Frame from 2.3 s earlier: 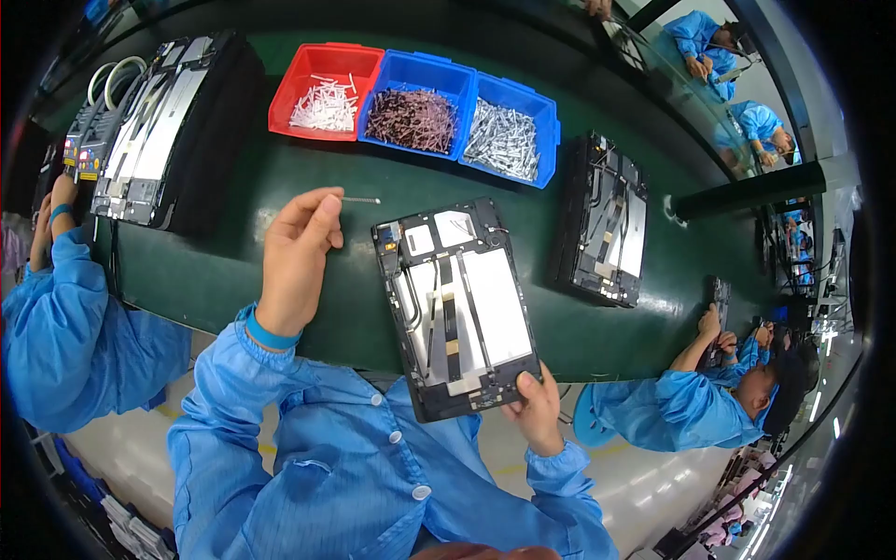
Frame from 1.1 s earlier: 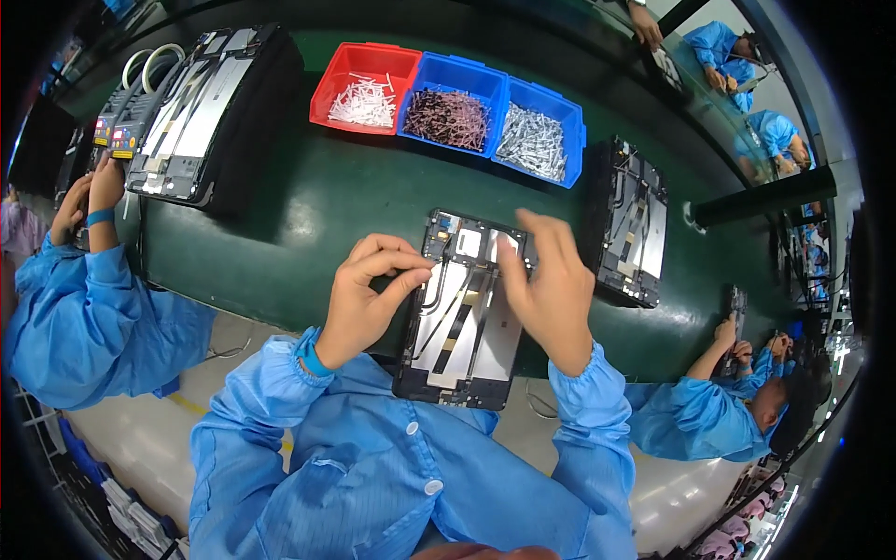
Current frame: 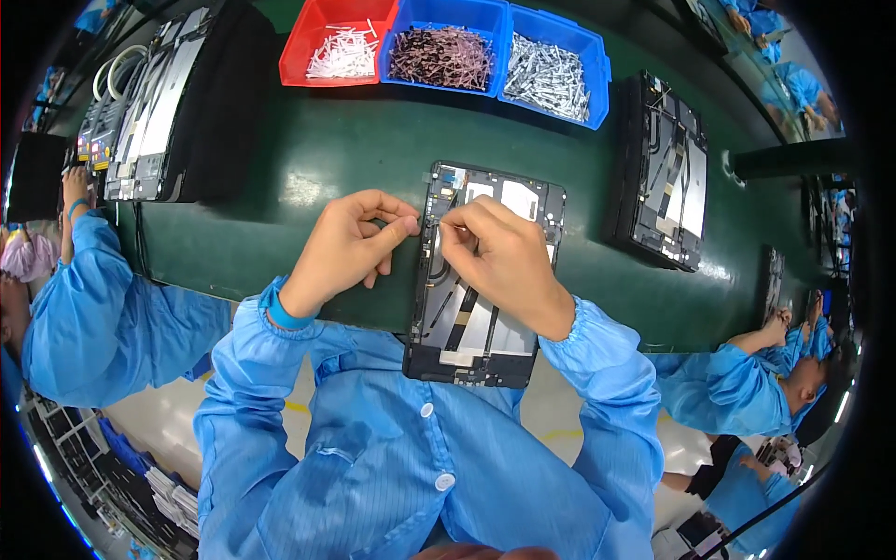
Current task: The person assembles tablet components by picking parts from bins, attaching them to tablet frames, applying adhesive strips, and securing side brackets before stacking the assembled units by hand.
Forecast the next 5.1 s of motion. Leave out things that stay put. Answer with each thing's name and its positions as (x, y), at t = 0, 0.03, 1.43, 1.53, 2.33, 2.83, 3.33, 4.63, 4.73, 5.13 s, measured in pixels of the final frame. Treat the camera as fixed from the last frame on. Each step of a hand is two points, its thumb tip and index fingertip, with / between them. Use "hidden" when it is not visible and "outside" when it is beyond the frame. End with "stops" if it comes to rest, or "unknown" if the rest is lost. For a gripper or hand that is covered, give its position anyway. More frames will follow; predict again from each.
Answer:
small silver side bracket: hidden hidden hidden hidden hidden (534, 84) (455, 195) (515, 214) (514, 209) (525, 208)
left hand: (411, 223)/(410, 217) (412, 223)/(411, 217) (417, 224)/(412, 226) (415, 225)/(412, 224) (436, 222)/(427, 212) (439, 207)/(421, 211) (438, 191)/(444, 190) (414, 270)/(407, 218) (430, 286)/(417, 230) (485, 282)/(489, 266)
right hand: (450, 233)/(452, 227) (450, 233)/(452, 227) (443, 238)/(453, 234) (443, 239)/(451, 234) (537, 114)/(538, 115) (544, 87)/(543, 83) (470, 202)/(471, 196) (512, 220)/(516, 217) (511, 217)/(516, 216) (537, 208)/(541, 206)

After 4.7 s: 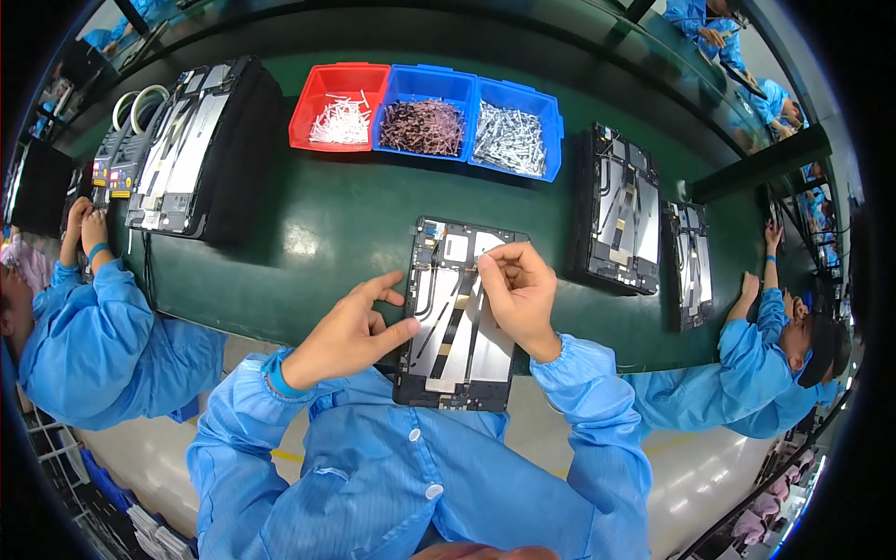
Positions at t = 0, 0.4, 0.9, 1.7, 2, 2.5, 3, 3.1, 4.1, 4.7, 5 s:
tablet frame on black foam tray: (461, 314) (460, 318) (409, 199) (415, 207) (418, 209) (419, 210) (431, 216) (430, 220) (642, 211) (635, 210) (630, 211)
small silver side bracket: (484, 256) (492, 253) (443, 272) (427, 281) (431, 281) (431, 281) (453, 283) (450, 278) hidden hidden hidden
left hand: (415, 324)/(402, 278) (461, 317)/(465, 306) (401, 251)/(381, 194) (407, 256)/(396, 228) (416, 253)/(385, 194) (422, 252)/(383, 195) (420, 255)/(395, 197) (431, 262)/(391, 195) (454, 241)/(455, 236) (446, 246)/(450, 244) (445, 248)/(449, 245)
right hand: (482, 263)/(486, 262) (501, 252)/(504, 251) (453, 271)/(458, 265) (432, 284)/(440, 277) (437, 282)/(449, 278) (439, 274)/(444, 268) (449, 275)/(460, 237) (449, 295)/(464, 239) (683, 248)/(676, 231) (674, 238)/(667, 231) (685, 242)/(692, 239)

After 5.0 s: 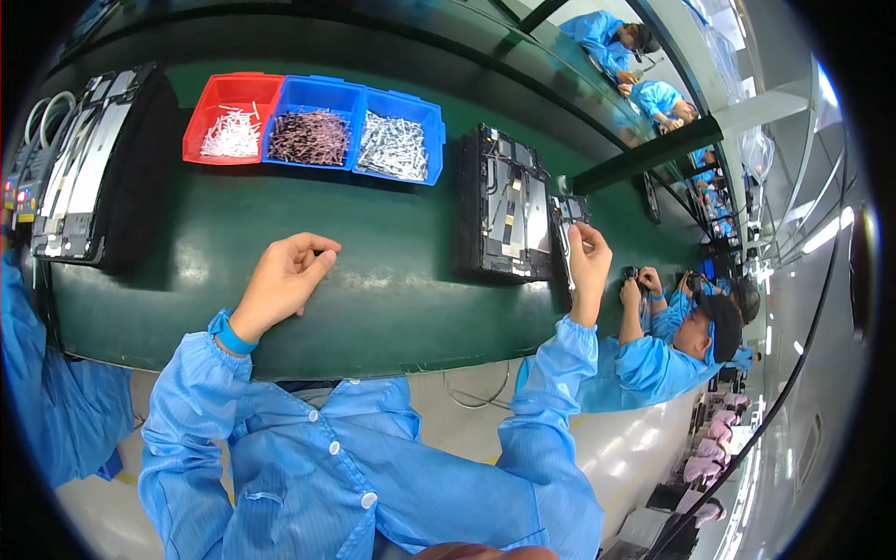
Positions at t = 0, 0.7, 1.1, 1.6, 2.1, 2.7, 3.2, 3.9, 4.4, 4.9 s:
tablet frame with blue dot on foam tray: (570, 231) (595, 244) (391, 324) (375, 304) (353, 315) stops
thin dark side-button strip: hidden hidden hidden (291, 134) (289, 283) (313, 296) (319, 284) (300, 275) stops
left hand: (333, 256)/(337, 253) (307, 200)/(306, 189) (308, 158)/(308, 147) (298, 139)/(291, 139) (284, 289)/(287, 282) (305, 296)/(304, 287) (294, 291)/(294, 267) (291, 276)/(286, 275) stops
right hand: (569, 230)/(576, 226) (571, 279)/(622, 220) (409, 392)/(427, 282) (401, 320)/(438, 264) (392, 326)/(416, 284) (324, 312)/(322, 289) (329, 292)/(330, 283) (317, 283)/(317, 277) stops

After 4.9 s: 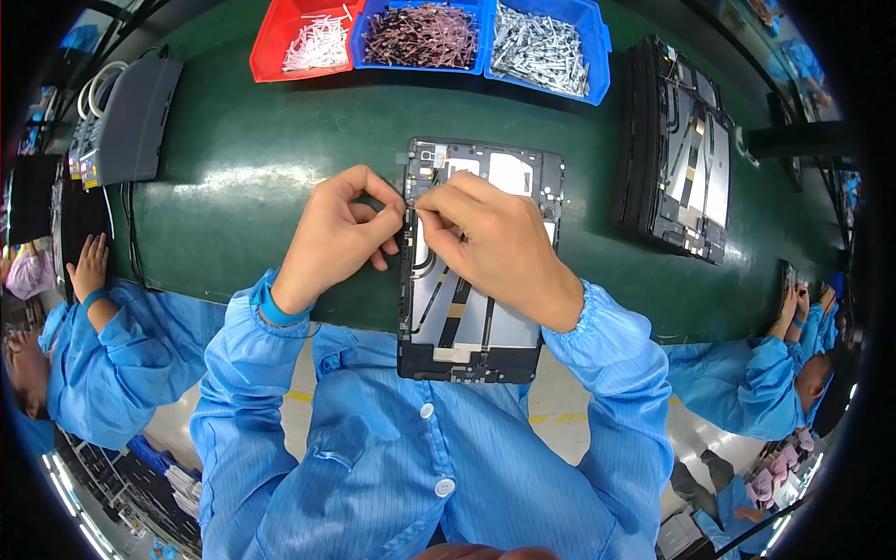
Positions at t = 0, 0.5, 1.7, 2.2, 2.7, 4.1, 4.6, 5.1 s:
tablet frame with blue dot on foam tray: (479, 259) (479, 259) (479, 259) (479, 259) (479, 259) (396, 132) (397, 137) (399, 139)
small silver side bracket: hidden hidden (543, 30) (445, 143) (450, 139) (421, 292) (405, 281) (408, 289)
translucent adhesive backing film: hidden hidden hidden (442, 139) (410, 110) hidden hidden hidden
left hand: (401, 210)/(393, 208) (408, 206)/(398, 200) (418, 186)/(406, 189) (435, 142)/(433, 141) (370, 104)/(381, 111) (393, 219)/(367, 157) (399, 215)/(366, 156) (401, 218)/(364, 155)
right hand: (428, 221)/(434, 215) (450, 217)/(456, 213) (548, 36)/(557, 35) (456, 151)/(454, 147) (459, 152)/(466, 143) (437, 295)/(450, 281) (414, 286)/(414, 268) (414, 292)/(429, 280)

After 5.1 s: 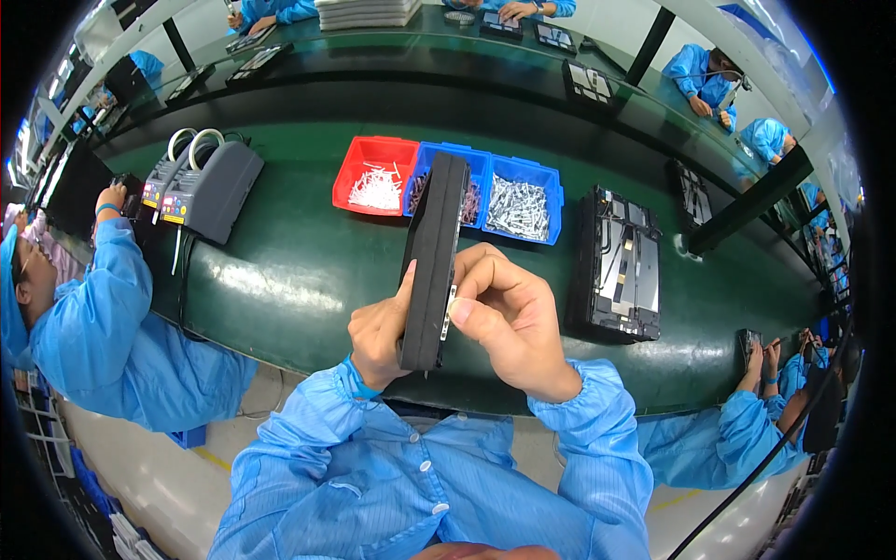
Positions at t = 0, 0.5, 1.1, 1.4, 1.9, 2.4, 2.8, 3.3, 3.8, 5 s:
tablet frame with blue dot on foam tray: (434, 262) (437, 265) (444, 271) (446, 272) (508, 290) (640, 263) (642, 261) (594, 345) (365, 339) (259, 201)
tablet frame on black foam tray: (693, 193) (693, 193) (693, 193) (693, 193) (693, 193) (693, 193) (693, 193) (693, 193) (693, 193) (616, 165)
stack of tablet frames on foam trays: (615, 265) (615, 265) (615, 265) (615, 265) (615, 265) (615, 265) (622, 264) (574, 343) (372, 349) (270, 205)
small silver side bracket: (448, 312) (452, 316) (465, 322) (464, 323) hidden hidden hidden hidden hidden hidden
left hand: (428, 309)/(418, 266) (433, 309)/(419, 266) (441, 316)/(426, 270) (441, 321)/(428, 270) (472, 300)/(473, 267) (466, 296)/(465, 284) (520, 332)/(518, 300) (513, 398)/(526, 342) (303, 399)/(301, 347) (226, 281)/(206, 274)
right hand: (451, 311)/(456, 310) (455, 314)/(463, 315) (468, 304)/(474, 297) (457, 355)/(474, 294) (580, 318)/(580, 280) (676, 279)/(670, 274) (683, 268)/(664, 275) (646, 367)/(640, 350) (447, 428)/(435, 333) (638, 193)/(635, 196)

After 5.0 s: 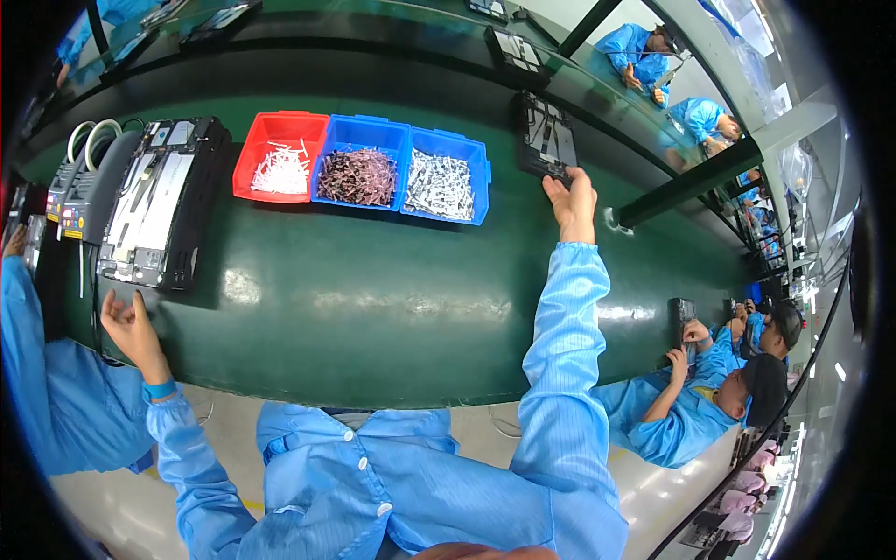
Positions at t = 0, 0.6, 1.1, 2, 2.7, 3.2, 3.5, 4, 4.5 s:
tablet frame on black foam tray: (547, 137) (541, 126) (537, 236) (388, 372) (402, 354) stops
thin dark side-button strip: hidden hidden hidden (348, 356) (383, 323) (374, 312) (376, 320) (373, 322) (373, 302)
left hand: (135, 293)/(114, 289) (318, 270)/(318, 256) (338, 174)/(343, 159) (343, 361)/(343, 351) (371, 330)/(369, 315) (369, 333)/(362, 305) (372, 329)/(374, 309) (363, 329)/(363, 318) (344, 312)/(341, 288)
right hand: (570, 165)/(565, 168) (564, 150)/(557, 157) (567, 289)/(549, 301) (463, 376)/(463, 362) (395, 341)/(397, 315) (386, 321)/(386, 313) (384, 329)/(384, 322) (384, 336)/(383, 327) (383, 307)/(384, 300)

